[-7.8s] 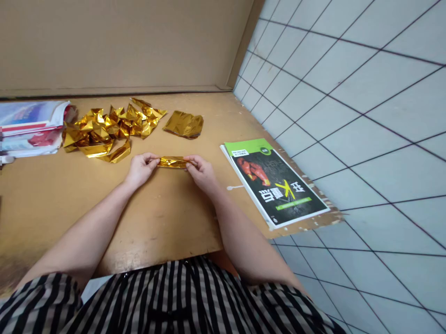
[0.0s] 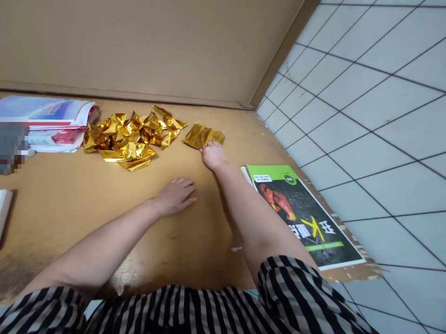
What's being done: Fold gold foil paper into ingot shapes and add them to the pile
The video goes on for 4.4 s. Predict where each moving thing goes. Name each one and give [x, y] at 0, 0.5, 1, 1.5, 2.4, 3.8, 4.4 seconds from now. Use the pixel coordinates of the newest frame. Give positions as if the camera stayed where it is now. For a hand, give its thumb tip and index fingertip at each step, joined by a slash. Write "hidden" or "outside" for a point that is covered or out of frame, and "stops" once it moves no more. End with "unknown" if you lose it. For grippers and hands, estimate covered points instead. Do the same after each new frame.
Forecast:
gold foil sheet with paper backing: [204, 136] [204, 137] [193, 175] [197, 177] [196, 189] [189, 179] [188, 180]
left hand: [196, 199]/[195, 195] [196, 196]/[197, 192] [180, 172]/[179, 169] [183, 182]/[181, 174] [180, 183]/[177, 171] [196, 205]/[193, 182] [195, 203]/[192, 178]
right hand: [199, 149]/[198, 151] [203, 145]/[201, 150] [209, 171]/[209, 177] [212, 175]/[213, 174] [215, 171]/[209, 170] [197, 189]/[187, 186] [181, 192]/[185, 174]

